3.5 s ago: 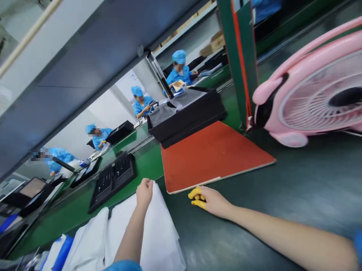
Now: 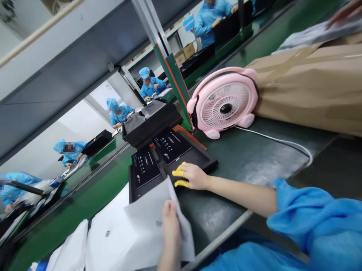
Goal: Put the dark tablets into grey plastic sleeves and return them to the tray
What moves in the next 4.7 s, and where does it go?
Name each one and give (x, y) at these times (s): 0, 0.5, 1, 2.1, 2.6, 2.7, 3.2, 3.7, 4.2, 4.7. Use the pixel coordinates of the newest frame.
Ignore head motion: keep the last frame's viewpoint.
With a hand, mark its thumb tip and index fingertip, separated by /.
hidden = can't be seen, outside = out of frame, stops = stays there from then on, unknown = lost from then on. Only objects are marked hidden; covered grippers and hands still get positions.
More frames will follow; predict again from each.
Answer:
black tray: (167, 166) (172, 155) stops
dark tablet: (172, 145) (172, 147) (170, 149) (193, 190) (174, 196) (164, 194) (168, 204) (162, 199) (170, 190) (172, 195)
grey plastic sleeve: (158, 224) (165, 214) (166, 215) (156, 242) (151, 209) (149, 200) (166, 206) (160, 199) (168, 189) (170, 192)
left hand: (168, 199)/(170, 208) (203, 206)/(197, 199) (198, 202)/(194, 195) (152, 199)/(155, 208) (183, 206)/(184, 204) (186, 197)/(186, 192) (153, 190)/(149, 187) (140, 195)/(141, 192) (146, 188)/(145, 187) (147, 189)/(148, 188)
right hand: (176, 183)/(173, 173) (162, 143)/(160, 136) (153, 133)/(157, 130) (209, 187)/(211, 179) (188, 186)/(190, 183) (182, 185)/(185, 183) (172, 190)/(175, 187) (181, 163)/(184, 160) (178, 145)/(180, 146) (174, 145)/(178, 146)

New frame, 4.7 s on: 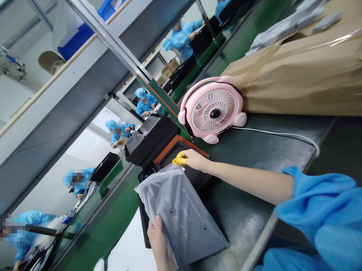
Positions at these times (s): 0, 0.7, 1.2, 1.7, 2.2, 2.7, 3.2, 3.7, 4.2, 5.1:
dark tablet: (181, 217) (188, 207) (193, 203) (194, 202) (180, 169) (181, 168) stops
dark tablet: (147, 175) (147, 175) (147, 175) (147, 175) (147, 175) (147, 175) (147, 175) (148, 189) (155, 183) (164, 187)
grey plastic sleeve: (178, 215) (184, 205) (189, 201) (191, 200) (179, 169) (180, 168) (183, 169) stops
grey plastic sleeve: (130, 252) (130, 252) (130, 252) (130, 252) (130, 252) (130, 252) (130, 252) (130, 252) (130, 252) outside
left hand: (157, 213)/(157, 212) (161, 204)/(162, 204) (165, 201)/(167, 201) (168, 201)/(170, 201) (165, 175)/(167, 173) (170, 175)/(165, 174) (157, 197)/(155, 194) (143, 238)/(143, 238) (140, 241)/(143, 242) (160, 239)/(164, 247)
right hand: (173, 161)/(178, 161) (176, 158)/(180, 159) (179, 161)/(182, 160) (182, 153)/(185, 156) (194, 142)/(193, 144) (188, 149)/(190, 149) (188, 151)/(188, 151) (151, 183)/(148, 177) (136, 172)/(140, 170) (171, 160)/(177, 157)

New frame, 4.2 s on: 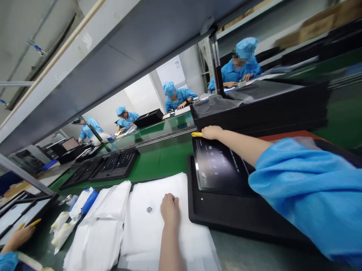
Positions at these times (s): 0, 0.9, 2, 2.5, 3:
dark tablet: (222, 166) outside hidden outside outside
grey plastic sleeve: (156, 220) (201, 266) outside outside outside
left hand: (174, 200)/(176, 203) (230, 237)/(237, 253) outside outside outside

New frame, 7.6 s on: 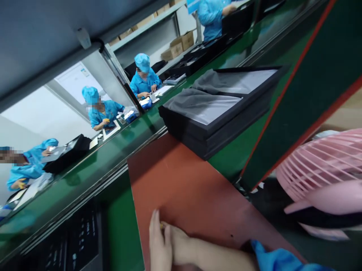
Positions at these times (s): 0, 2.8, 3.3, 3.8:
black tray with two dark tablets: (68, 245) outside outside outside
left hand: (163, 224)/(156, 211) (140, 244)/(137, 241) outside/(235, 250) outside
right hand: (152, 254)/(155, 234) outside outside outside

